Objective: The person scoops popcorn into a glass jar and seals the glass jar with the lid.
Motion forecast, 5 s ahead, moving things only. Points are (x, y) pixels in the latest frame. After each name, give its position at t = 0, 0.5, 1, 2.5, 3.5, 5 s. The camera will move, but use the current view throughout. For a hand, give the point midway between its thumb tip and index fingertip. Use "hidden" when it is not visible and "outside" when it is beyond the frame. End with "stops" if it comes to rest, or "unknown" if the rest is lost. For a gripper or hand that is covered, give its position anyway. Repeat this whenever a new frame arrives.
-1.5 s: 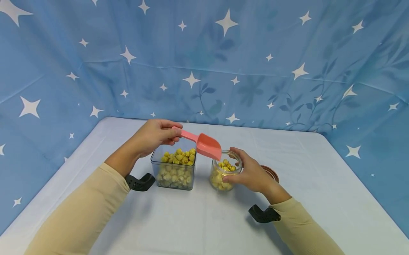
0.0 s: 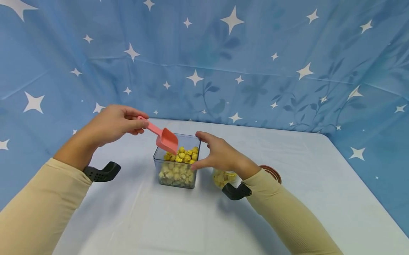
pink plastic scoop: (163, 137) (169, 141) (170, 143) (180, 153) (175, 151) (171, 137)
scoopful of yellow popcorn: hidden hidden hidden (188, 160) (187, 157) (183, 141)
left hand: (152, 122) (166, 127) (163, 130) (174, 142) (161, 139) (151, 128)

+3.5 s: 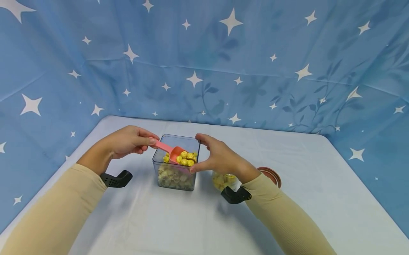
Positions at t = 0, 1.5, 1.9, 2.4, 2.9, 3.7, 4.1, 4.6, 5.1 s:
pink plastic scoop: (174, 152) (170, 139) (173, 134) (191, 136) (212, 142) (216, 148) (217, 149) (215, 148) (213, 145)
scoopful of yellow popcorn: (187, 159) (182, 142) (186, 137) (205, 139) (225, 147) (229, 154) (229, 157) hidden hidden
left hand: (160, 140) (150, 129) (153, 124) (171, 125) (192, 132) (200, 137) (200, 137) (200, 136) (199, 132)
right hand: (195, 152) (195, 151) (205, 150) (233, 157) (243, 162) (244, 163) (239, 164) (236, 163) unknown

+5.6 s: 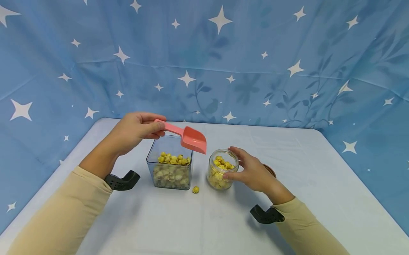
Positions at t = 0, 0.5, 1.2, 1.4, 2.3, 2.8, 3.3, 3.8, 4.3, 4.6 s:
pink plastic scoop: (187, 136) (168, 138) (161, 149) (169, 153) stops
round brown jar lid: (270, 171) (270, 171) (270, 171) (270, 171) (270, 171) (263, 176) (253, 168) (248, 159) (228, 158) (224, 160)
left hand: (168, 123) (147, 124) (146, 137) (145, 138) (228, 156) (225, 159) (225, 164) stops
right hand: (229, 161) (229, 162) (230, 163) (236, 163) (266, 170) (266, 175) (257, 165) (246, 154) (226, 152) (222, 155)

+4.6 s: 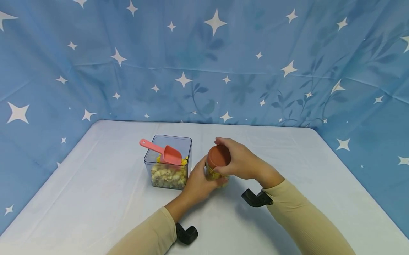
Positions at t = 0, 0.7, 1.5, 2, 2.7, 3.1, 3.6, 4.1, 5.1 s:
left hand: (223, 165) (222, 166) (220, 161) (222, 158) stops
right hand: (218, 154) (218, 155) (227, 166) (225, 168) stops

